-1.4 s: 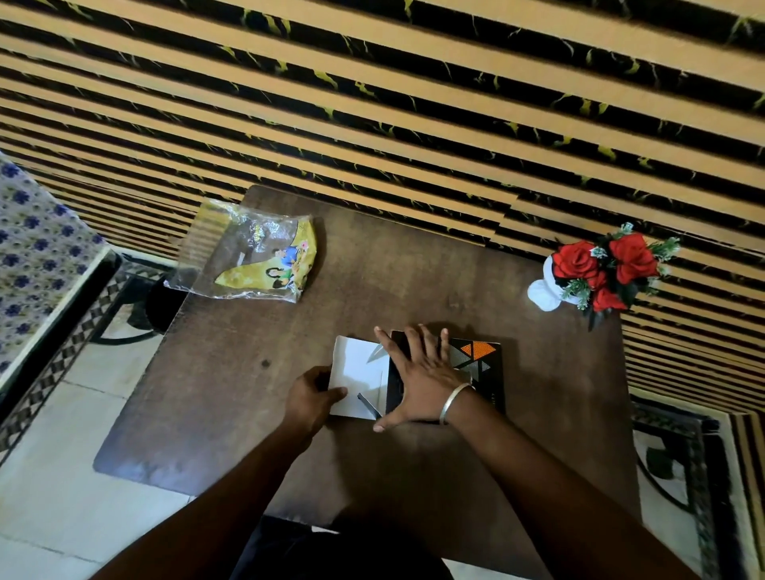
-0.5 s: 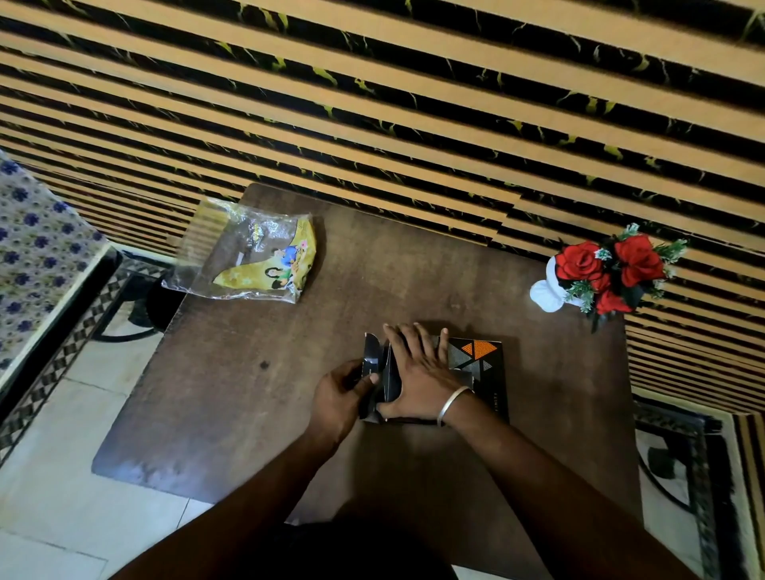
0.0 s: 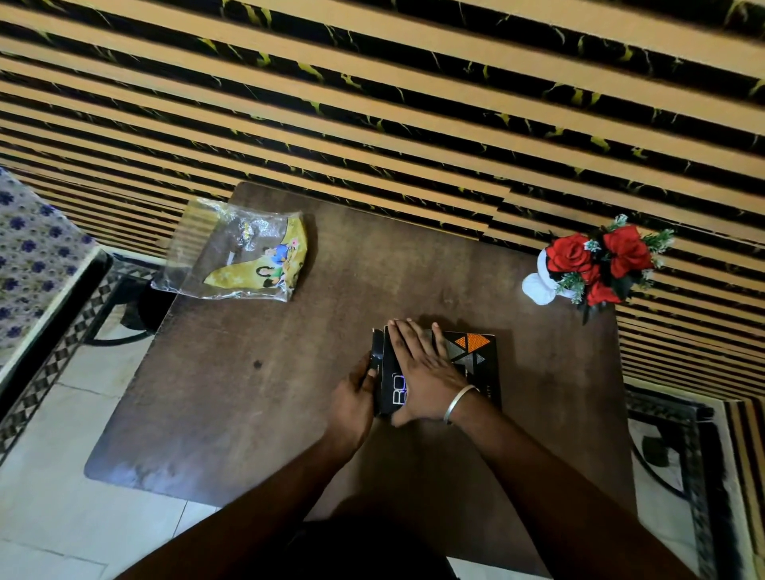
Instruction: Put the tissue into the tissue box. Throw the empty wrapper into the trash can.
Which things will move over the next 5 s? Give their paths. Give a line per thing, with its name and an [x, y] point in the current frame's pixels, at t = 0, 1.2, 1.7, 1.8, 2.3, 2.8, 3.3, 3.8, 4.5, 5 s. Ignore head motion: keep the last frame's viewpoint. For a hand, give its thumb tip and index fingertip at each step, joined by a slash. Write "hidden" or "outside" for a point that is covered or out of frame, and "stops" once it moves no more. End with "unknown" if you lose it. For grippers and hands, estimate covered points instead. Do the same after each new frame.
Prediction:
black tissue box with orange triangles: [440, 374] [439, 373] [434, 374] [433, 375] [430, 321] [426, 250] [422, 251] [424, 246] [437, 241] [437, 241]
clear and yellow plastic wrapper: [235, 252] [235, 252] [235, 252] [235, 252] [235, 252] [235, 252] [235, 252] [235, 252] [236, 246] [257, 247]
left hand: [375, 370]/[378, 351] [399, 361]/[367, 335] [398, 351]/[379, 333] [395, 358]/[377, 338] [399, 301]/[393, 292] [394, 218]/[397, 214] [393, 211]/[395, 208] [362, 180]/[343, 169] [239, 273]/[182, 250] [250, 257]/[247, 238]
right hand: [389, 421]/[392, 323] [394, 413]/[404, 318] [489, 364]/[496, 354] [485, 371]/[484, 359] [485, 314]/[492, 310] [470, 226]/[473, 231] [466, 233]/[472, 235] [458, 202]/[483, 200] [273, 283]/[288, 221] [269, 277]/[263, 232]

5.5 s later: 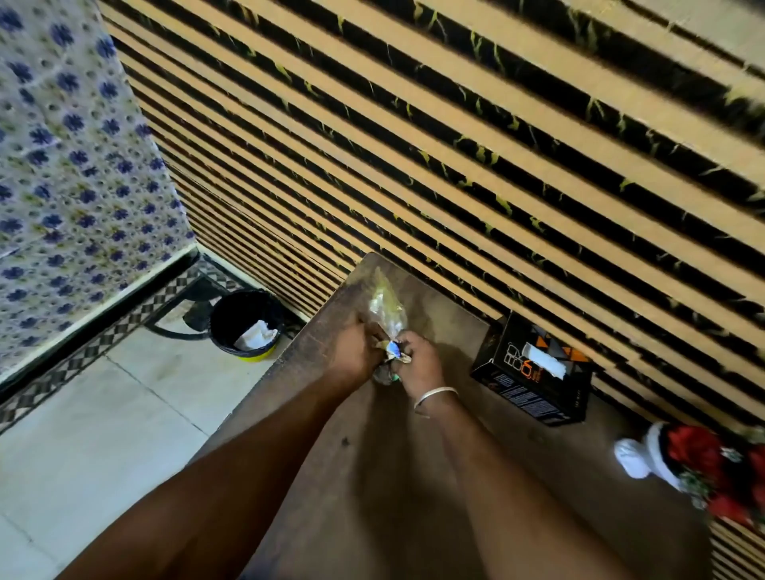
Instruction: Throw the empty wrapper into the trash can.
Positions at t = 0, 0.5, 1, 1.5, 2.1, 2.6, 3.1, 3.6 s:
clear and yellow plastic wrapper: [386, 331] [328, 395] [167, 389] [80, 323] [155, 264] [217, 269] [240, 313] [249, 325]
left hand: [384, 353]/[382, 342] [324, 435]/[321, 417] [158, 423]/[125, 354] [41, 342]/[50, 325] [124, 262]/[138, 253] [204, 278]/[206, 283] [233, 328]/[240, 318] [248, 337]/[252, 329]
right hand: [396, 370]/[389, 348] [340, 441]/[341, 420] [181, 430]/[181, 403] [68, 351]/[72, 315] [152, 281]/[165, 269] [212, 275]/[220, 276] [239, 313]/[248, 316] [250, 317]/[251, 324]

